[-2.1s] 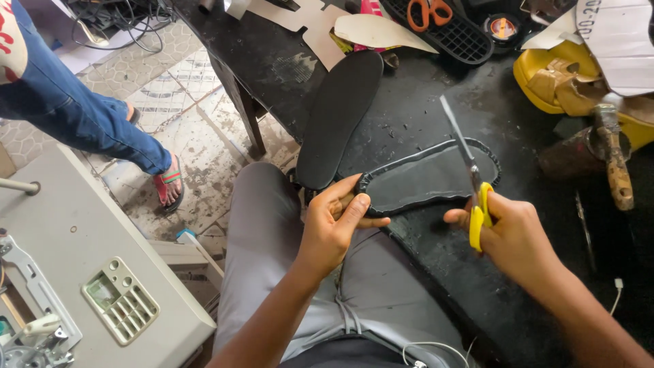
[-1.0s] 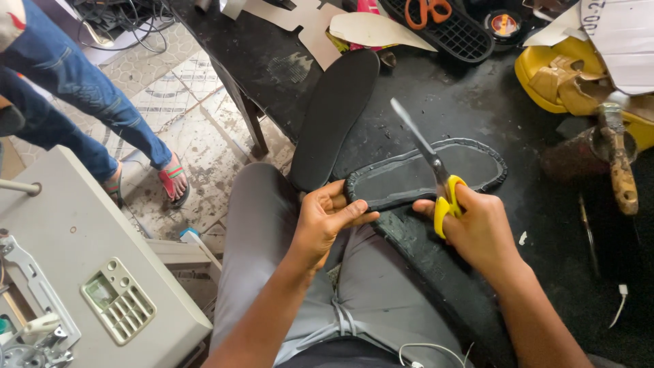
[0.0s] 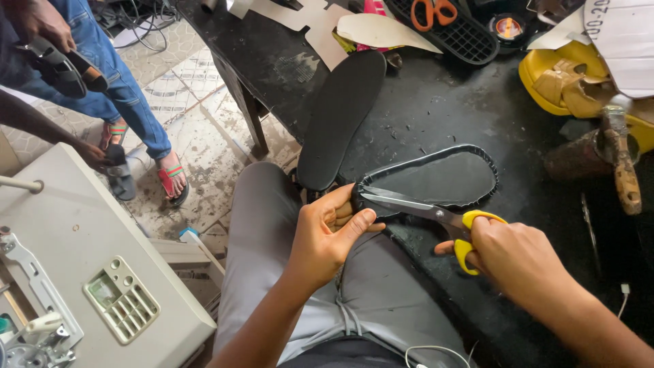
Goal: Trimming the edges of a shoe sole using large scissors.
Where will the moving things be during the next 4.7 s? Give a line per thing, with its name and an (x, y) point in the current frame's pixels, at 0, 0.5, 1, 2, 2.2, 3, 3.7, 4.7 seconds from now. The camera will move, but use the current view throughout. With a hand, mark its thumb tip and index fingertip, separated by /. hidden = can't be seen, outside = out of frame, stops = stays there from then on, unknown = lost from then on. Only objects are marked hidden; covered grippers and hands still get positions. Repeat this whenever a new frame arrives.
yellow-handled scissors: (441, 214) (442, 205) (453, 206) (450, 203) (449, 197) stops
right hand: (466, 248)/(482, 238) (474, 233)/(485, 225) (474, 232)/(495, 222) (477, 227)/(481, 227) (488, 216)/(503, 208) (478, 218)/(494, 200) (484, 209)/(512, 198) (485, 222)/(517, 211)

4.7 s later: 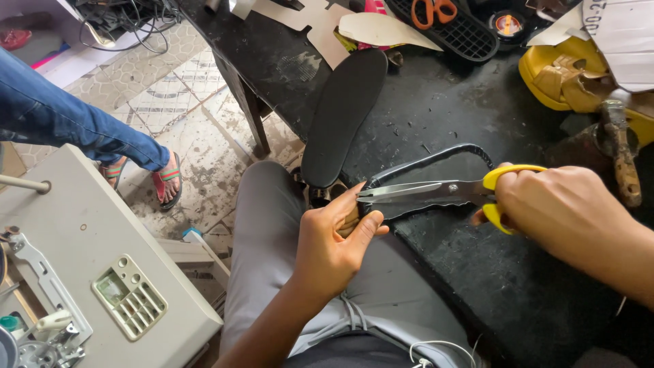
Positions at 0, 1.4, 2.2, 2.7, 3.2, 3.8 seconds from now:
yellow-handled scissors: (455, 189) (453, 143) (423, 185) (451, 202) (453, 210) (449, 210)
black shoe sole with folded edging: (429, 184) (416, 169) (425, 169) (430, 194) (429, 197) (423, 202)
left hand: (378, 215)/(372, 180) (338, 166)/(350, 183) (363, 182)/(369, 177) (370, 195)/(372, 200) (367, 195)/(377, 194) (366, 201)/(375, 202)
right hand: (486, 215)/(518, 204) (450, 190)/(447, 185) (451, 222)/(458, 192) (465, 248)/(492, 217) (469, 254)/(492, 231) (475, 255)/(503, 236)

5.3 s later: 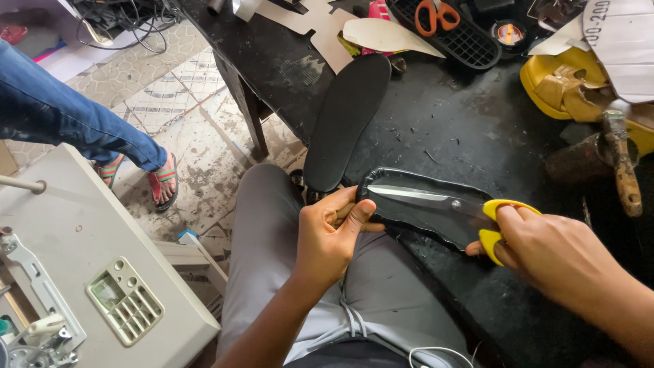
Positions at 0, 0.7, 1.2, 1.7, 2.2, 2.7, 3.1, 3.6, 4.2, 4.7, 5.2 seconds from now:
yellow-handled scissors: (457, 204) (458, 209) (459, 199) (464, 200) (455, 209) (468, 201) (458, 199) (456, 194) (477, 187) (458, 198) (463, 204)
black shoe sole with folded edging: (429, 208) (435, 208) (434, 212) (434, 210) (436, 209) (431, 201) (432, 202) (430, 204) (429, 222) stops
left hand: (372, 200)/(380, 202) (379, 203)/(384, 203) (374, 202)/(383, 199) (377, 202)/(384, 197) (379, 206)/(381, 197) (377, 200)/(379, 179) (378, 204)/(380, 180) (371, 204)/(371, 177) stops
right hand: (490, 239)/(503, 221) (504, 237)/(510, 234) (500, 233)/(515, 219) (494, 231)/(514, 214) (501, 237)/(509, 230) (492, 237)/(505, 236) (489, 229)/(504, 215) (484, 224)/(510, 208) (489, 237)/(493, 234) (497, 230)/(517, 222) (500, 236)/(521, 227)

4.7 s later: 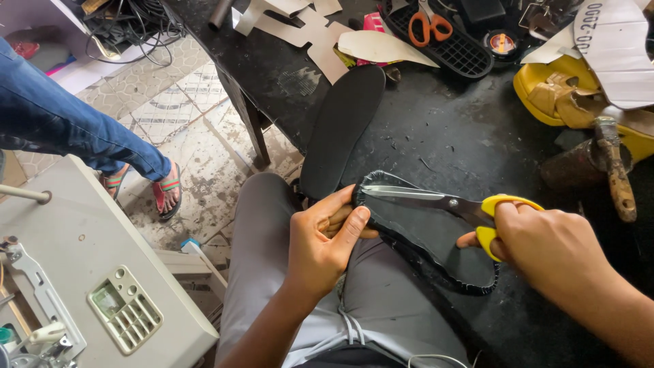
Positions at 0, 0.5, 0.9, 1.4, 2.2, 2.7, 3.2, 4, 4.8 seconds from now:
yellow-handled scissors: (455, 203) (459, 209) (454, 216) (440, 251) (430, 186) (440, 186) (425, 199) (447, 203) (459, 197)
black shoe sole with folded edging: (428, 230) (427, 231) (427, 231) (428, 220) (404, 212) (399, 210) (409, 215) (409, 221) (416, 224)
left hand: (363, 211)/(362, 184) (364, 210)/(365, 185) (367, 211)/(365, 185) (364, 203)/(369, 183) (351, 169)/(357, 175) (345, 167)/(354, 176) (358, 187)/(359, 168) (361, 199)/(365, 173) (366, 203)/(368, 175)
right hand: (494, 235)/(513, 226) (496, 241)/(517, 231) (489, 253)/(499, 238) (463, 303)/(499, 322) (444, 225)/(455, 229) (448, 230)/(443, 228) (458, 235)/(457, 208) (471, 250)/(490, 225) (500, 240)/(524, 225)

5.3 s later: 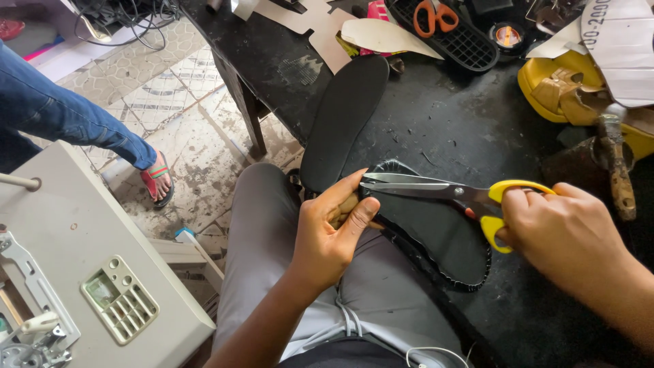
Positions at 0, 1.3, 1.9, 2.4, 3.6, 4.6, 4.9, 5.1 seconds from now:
yellow-handled scissors: (460, 191) (463, 191) (464, 187) (466, 189) (474, 190) (498, 164) (493, 159) (482, 161)
right hand: (498, 236)/(521, 218) (506, 237)/(536, 223) (525, 220)/(536, 216) (491, 223)/(529, 206) (538, 220)/(557, 217) (549, 185)/(602, 156) (556, 169)/(601, 145) (540, 181)/(557, 156)

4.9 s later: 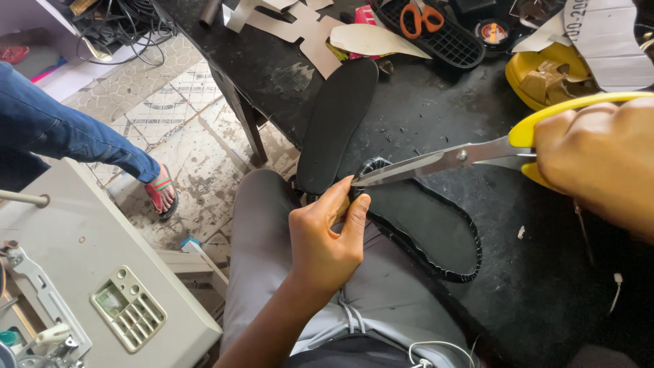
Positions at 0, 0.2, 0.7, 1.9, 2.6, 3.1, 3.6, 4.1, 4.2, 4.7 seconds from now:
yellow-handled scissors: (478, 153) (467, 156) (487, 141) (483, 150) (481, 155) (462, 112) (468, 144) (419, 161) (420, 162) (417, 178)
black shoe sole with folded edging: (421, 220) (416, 218) (417, 217) (423, 218) (424, 218) (417, 207) (392, 202) (381, 205) (381, 204) (393, 207)
left hand: (365, 196)/(357, 177) (362, 194)/(354, 174) (368, 194)/(361, 174) (373, 195)/(364, 172) (374, 198)/(365, 179) (365, 179)/(366, 166) (331, 150)/(343, 172) (335, 160)/(333, 171) (339, 165)/(338, 171) (342, 177)/(347, 164)
right hand: (538, 160)/(579, 134) (524, 173)/(539, 147) (535, 145)/(574, 107) (521, 174)/(570, 138) (549, 167)/(559, 142) (444, 174)/(457, 188) (413, 172)/(415, 184) (390, 185)/(398, 193) (390, 185)/(400, 194) (443, 217)/(452, 210)

